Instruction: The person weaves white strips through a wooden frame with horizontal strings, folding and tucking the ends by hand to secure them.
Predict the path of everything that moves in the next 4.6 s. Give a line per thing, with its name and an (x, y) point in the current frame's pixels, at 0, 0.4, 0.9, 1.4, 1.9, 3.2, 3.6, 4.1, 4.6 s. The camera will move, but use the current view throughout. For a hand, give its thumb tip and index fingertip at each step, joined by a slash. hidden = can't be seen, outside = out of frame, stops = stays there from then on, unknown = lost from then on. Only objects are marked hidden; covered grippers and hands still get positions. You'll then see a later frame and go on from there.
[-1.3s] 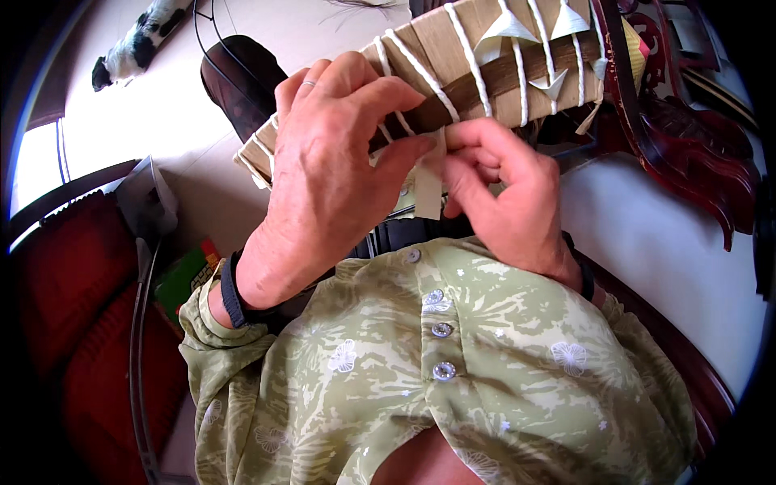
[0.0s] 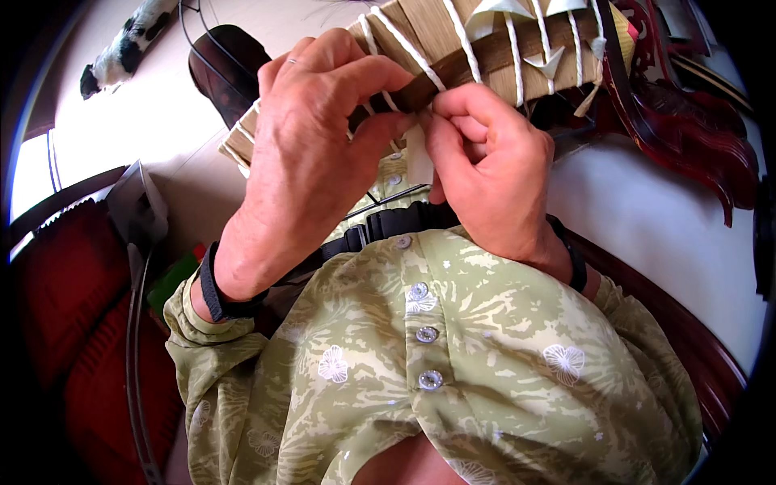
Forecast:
white weaving strip: (418, 152) (432, 133) (453, 113) (462, 108) (499, 14) (538, 58) (526, 29) (509, 69) (534, 53)
wooden frame with white strings: (443, 63) (442, 69) (438, 74) (431, 69) (430, 27) (430, 26) (449, 36) (454, 40) (462, 42)
left hand: (387, 119)/(387, 80) (400, 108)/(393, 77) (403, 67)/(402, 54) (393, 118)/(421, 47) outside (385, 37)/(392, 7) (435, 73)/(426, 17) (430, 66)/(444, 48) (458, 87)/(454, 56)
right hand: (432, 117)/(433, 117) (436, 156)/(454, 124) (461, 103)/(472, 83) (473, 130)/(477, 94) (519, 19)/(517, 5) (605, 72)/(613, 62) (581, 10)/outside (543, 71)/(546, 43) (572, 49)/(578, 46)

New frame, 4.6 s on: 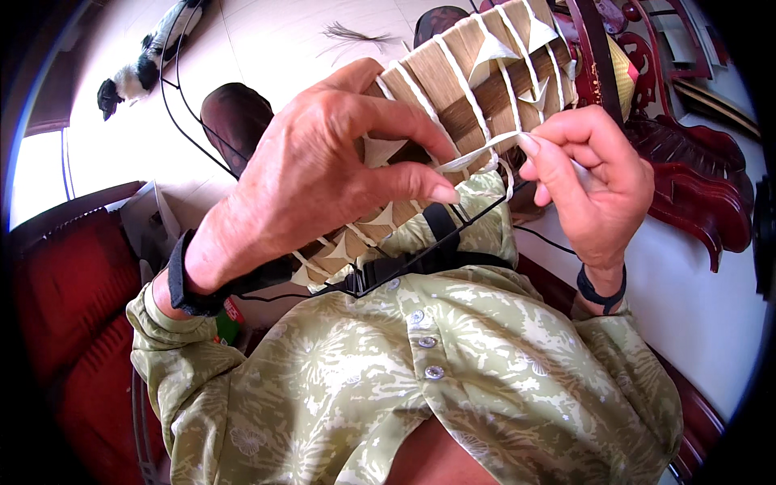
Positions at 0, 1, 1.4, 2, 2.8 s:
white weaving strip: (495, 143) (464, 121) (524, 167) (545, 177) (505, 217)
wooden frame with white strings: (430, 136) (436, 152) (431, 159) (432, 167) (430, 145)
left hand: (424, 179)/(422, 150) (409, 195)/(420, 179) (406, 182)/(422, 164) (412, 199)/(421, 181) (401, 176)/(402, 161)
right hand: (533, 136)/(537, 134) (455, 154)/(461, 154) (472, 205)/(470, 186) (507, 204)/(497, 179) (470, 220)/(457, 197)

